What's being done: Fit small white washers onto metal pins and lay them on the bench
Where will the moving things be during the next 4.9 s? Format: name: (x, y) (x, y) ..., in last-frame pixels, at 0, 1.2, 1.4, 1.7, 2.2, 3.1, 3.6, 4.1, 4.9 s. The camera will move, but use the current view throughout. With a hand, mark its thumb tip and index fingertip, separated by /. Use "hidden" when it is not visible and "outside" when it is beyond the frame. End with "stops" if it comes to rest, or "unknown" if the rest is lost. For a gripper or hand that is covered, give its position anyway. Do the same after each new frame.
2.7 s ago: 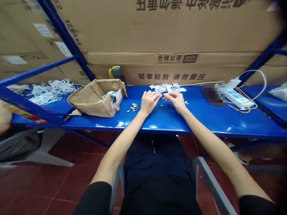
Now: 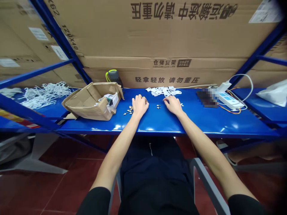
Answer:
left hand: (146, 101)/(147, 102) (150, 100)/(146, 101) (148, 99)/(144, 100) (146, 104)/(144, 104) (152, 102)/(152, 99) (157, 102)/(156, 99) (156, 101)/(156, 101) (157, 102)/(157, 101) (155, 101)/(154, 101)
right hand: (165, 101)/(163, 101) (176, 103)/(175, 101) (176, 102)/(176, 100) (177, 102)/(176, 101) (173, 102)/(171, 102) (159, 102)/(157, 102) (159, 101)/(157, 101) (159, 101)/(158, 102) (168, 101)/(167, 100)

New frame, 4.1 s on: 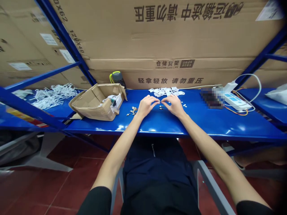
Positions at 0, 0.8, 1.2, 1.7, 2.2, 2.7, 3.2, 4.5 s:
right hand: (162, 102)/(161, 103) (171, 102)/(169, 101) (166, 100)/(166, 101) (163, 101)/(164, 100) (163, 100)/(163, 98) (162, 102)/(162, 100) (161, 103)/(162, 101) (161, 103)/(160, 104)

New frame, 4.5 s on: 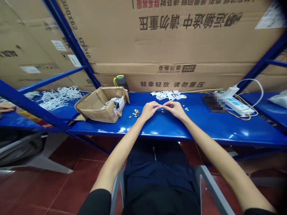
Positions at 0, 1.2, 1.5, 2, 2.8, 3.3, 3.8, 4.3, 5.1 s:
metal pin with white washer: hidden hidden hidden hidden (156, 102) (161, 104) stops
left hand: (162, 107)/(163, 107) (158, 107)/(160, 107) (158, 107)/(159, 107) (150, 106)/(150, 106) (154, 102)/(155, 103) (159, 104)/(159, 104) (159, 104)/(160, 104) stops
right hand: (163, 106)/(162, 107) (165, 107)/(164, 108) (164, 107)/(163, 108) (173, 104)/(172, 104) (173, 105)/(172, 104) (176, 103)/(175, 104) (164, 104)/(163, 105) (163, 106)/(164, 107) (165, 103)/(165, 102)

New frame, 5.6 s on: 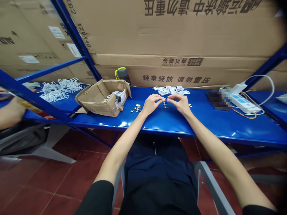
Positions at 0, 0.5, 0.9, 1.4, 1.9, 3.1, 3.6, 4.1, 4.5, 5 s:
left hand: (165, 100)/(166, 100) (166, 99)/(166, 100) (167, 101)/(166, 101) (167, 101)/(166, 104) (167, 102)/(167, 104) (158, 99)/(161, 97) (157, 99)/(160, 100) (158, 101)/(160, 101) (158, 101)/(160, 101) (158, 106)/(160, 102)
right hand: (166, 100)/(167, 98) (166, 101)/(168, 100) (166, 100)/(169, 100) (166, 103)/(168, 102) (166, 103)/(166, 103) (169, 98)/(169, 99) (167, 101)/(166, 101) (168, 101)/(166, 101) (169, 100)/(167, 101) (174, 103)/(171, 98)

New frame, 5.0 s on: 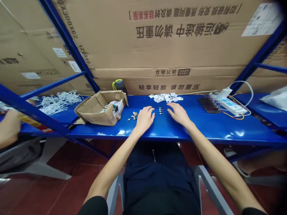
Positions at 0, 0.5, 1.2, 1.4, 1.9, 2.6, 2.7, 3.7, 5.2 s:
left hand: (154, 113)/(155, 110) (160, 128)/(158, 119) stops
right hand: (168, 110)/(166, 105) (163, 127)/(167, 117) stops

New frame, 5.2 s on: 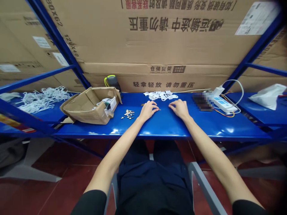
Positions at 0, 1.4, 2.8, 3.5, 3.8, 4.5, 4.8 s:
metal pin with white washer: (159, 109) (157, 104) (158, 101) (157, 103) (157, 105) (153, 113) (153, 113)
left hand: (159, 109)/(159, 110) (157, 104)/(157, 104) (156, 102)/(157, 101) (156, 103)/(157, 104) (156, 105)/(158, 105) (145, 102)/(149, 102) (142, 105)/(144, 105)
right hand: (170, 105)/(169, 106) (158, 102)/(159, 101) (159, 100)/(158, 99) (156, 104)/(157, 105) (156, 105)/(157, 106) (154, 113)/(153, 113) (154, 114)/(154, 114)

